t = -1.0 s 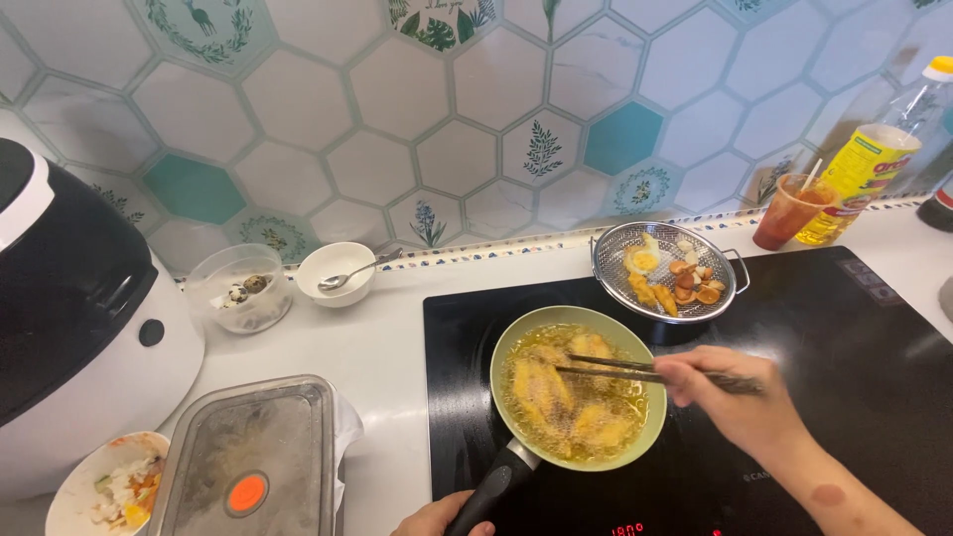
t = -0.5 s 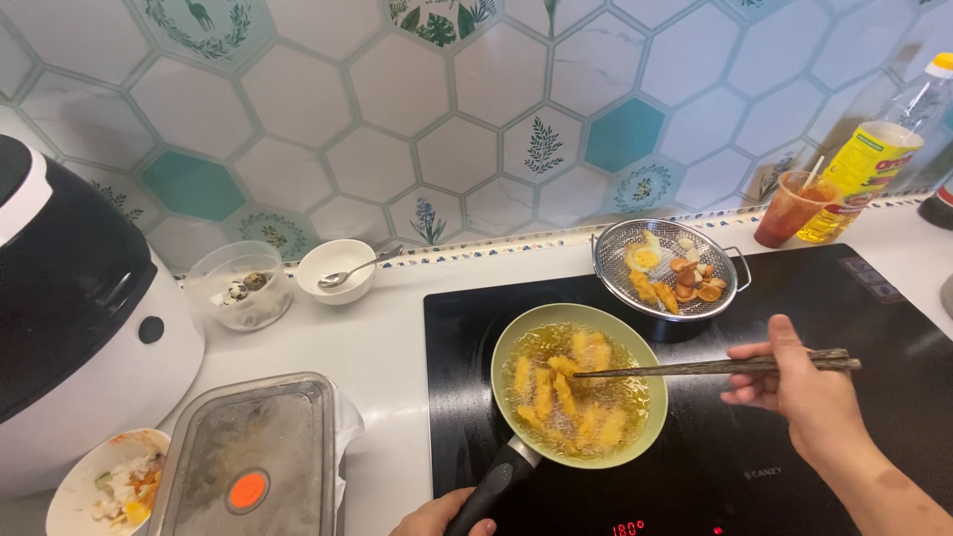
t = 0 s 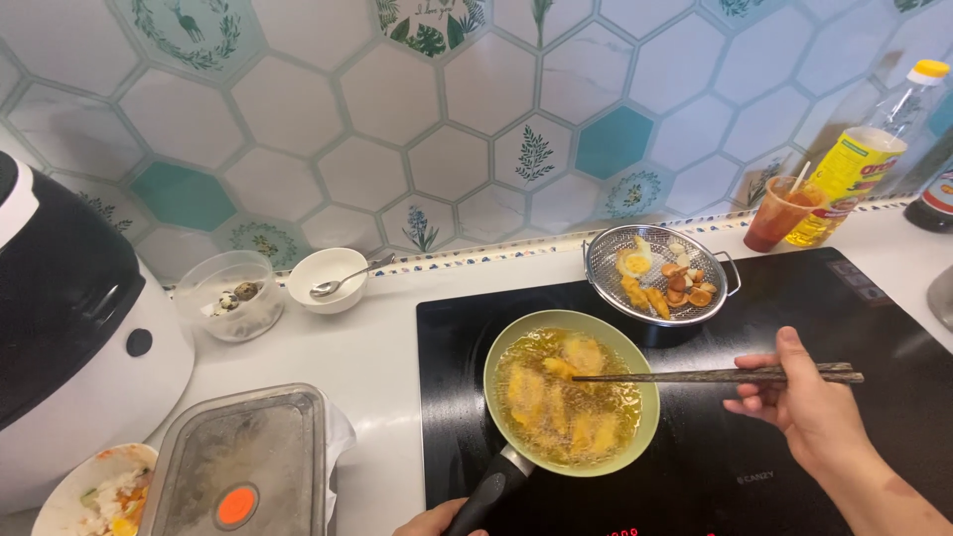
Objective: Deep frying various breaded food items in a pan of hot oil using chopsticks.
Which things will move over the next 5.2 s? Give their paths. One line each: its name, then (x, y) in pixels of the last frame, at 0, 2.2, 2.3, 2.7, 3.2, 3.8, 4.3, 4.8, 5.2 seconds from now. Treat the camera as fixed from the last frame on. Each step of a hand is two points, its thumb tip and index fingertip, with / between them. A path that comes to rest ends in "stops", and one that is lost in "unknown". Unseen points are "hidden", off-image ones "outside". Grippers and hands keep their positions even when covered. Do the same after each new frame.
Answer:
pair of dark chopsticks: (715, 375) (682, 355) (686, 358) (686, 374) (725, 374) (702, 402) (738, 289) (679, 373) (670, 369)
breaded fried strip: hidden hidden hidden hidden (593, 355) (576, 361) (630, 262) (642, 271) (642, 271)
right hand: (786, 332)/(740, 365) (702, 340)/(684, 344) (705, 347)/(690, 345) (706, 363)/(692, 364) (803, 350)/(759, 372) (721, 410)/(706, 404) (786, 262)/(753, 280) (702, 368)/(686, 363) (711, 340)/(688, 362)

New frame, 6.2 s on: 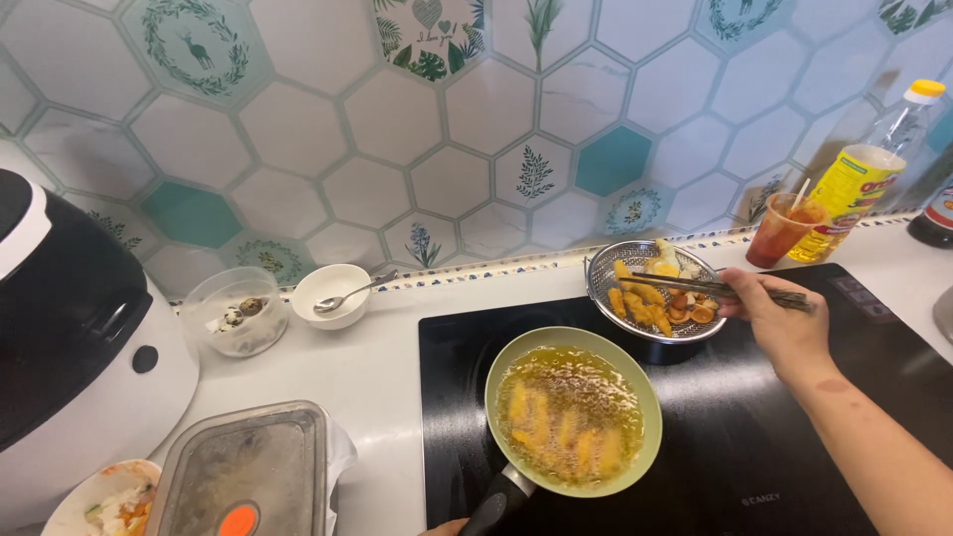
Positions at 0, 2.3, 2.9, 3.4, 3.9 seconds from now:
pair of dark chopsticks: (718, 289) (692, 413) (662, 464) (690, 425) (679, 428)
left hand: (473, 531)/(479, 513) outside/(482, 521) outside/(479, 521) stops
right hand: (740, 275)/(728, 278) (702, 388)/(696, 404) (662, 468)/(659, 466) (739, 393)/(711, 415) (723, 394)/(693, 419)

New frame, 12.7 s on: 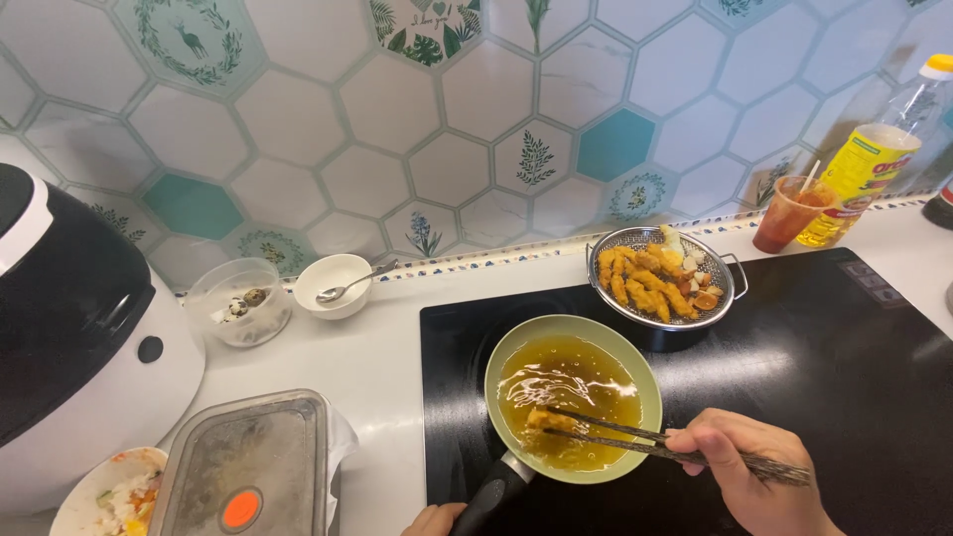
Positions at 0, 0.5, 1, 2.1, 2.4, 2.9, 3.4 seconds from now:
pair of dark chopsticks: (673, 445) (661, 439) (697, 466) (709, 392) (748, 326) (759, 261) (828, 345)
perforated steel strainer: (661, 277) (661, 277) (661, 277) (661, 277) (661, 277) (638, 285) (643, 269)
curved breaded fried piece: (549, 421) (566, 394) (579, 440) (559, 421) (586, 344) (646, 265) (648, 254)
right hand: (697, 436)/(675, 449) (698, 483)/(693, 459) (737, 486)/(722, 471) (744, 355)/(723, 385) (789, 298)/(753, 331) (779, 256)/(764, 255) (741, 379)/(726, 359)

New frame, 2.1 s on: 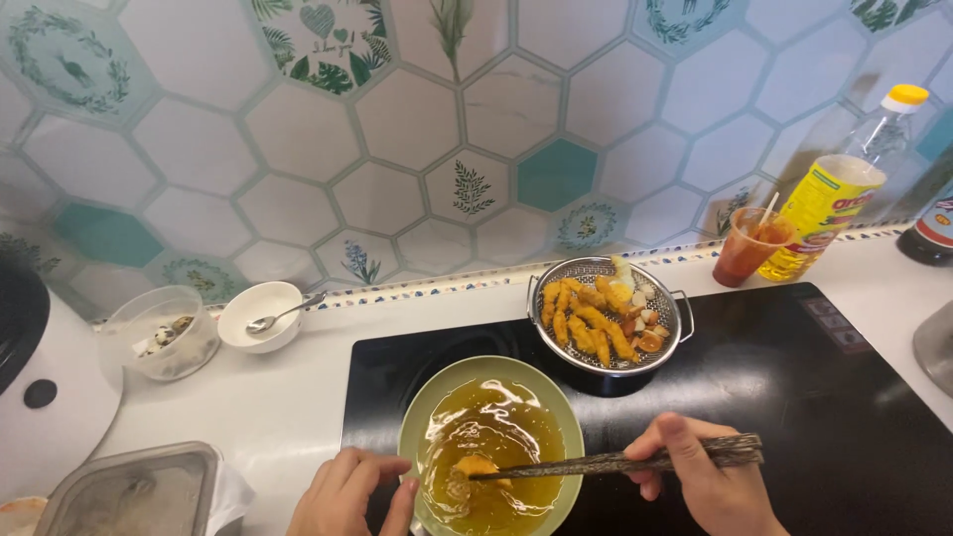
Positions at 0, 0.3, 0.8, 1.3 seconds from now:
pair of dark chopsticks: (616, 463) (666, 390) (692, 313) (760, 411)
perforated steel strainer: (606, 314) (606, 314) (586, 319) (590, 303)
curved breaded fried piece: (481, 469) (518, 384) (592, 300) (596, 288)
left hand: (410, 486)/(402, 461) (462, 445)/(455, 420) (521, 311)/(512, 316) (528, 302)/(525, 304)
right hand: (656, 426)/(635, 455) (710, 364)/(674, 395) (711, 311)/(698, 306) (668, 440)/(653, 417)

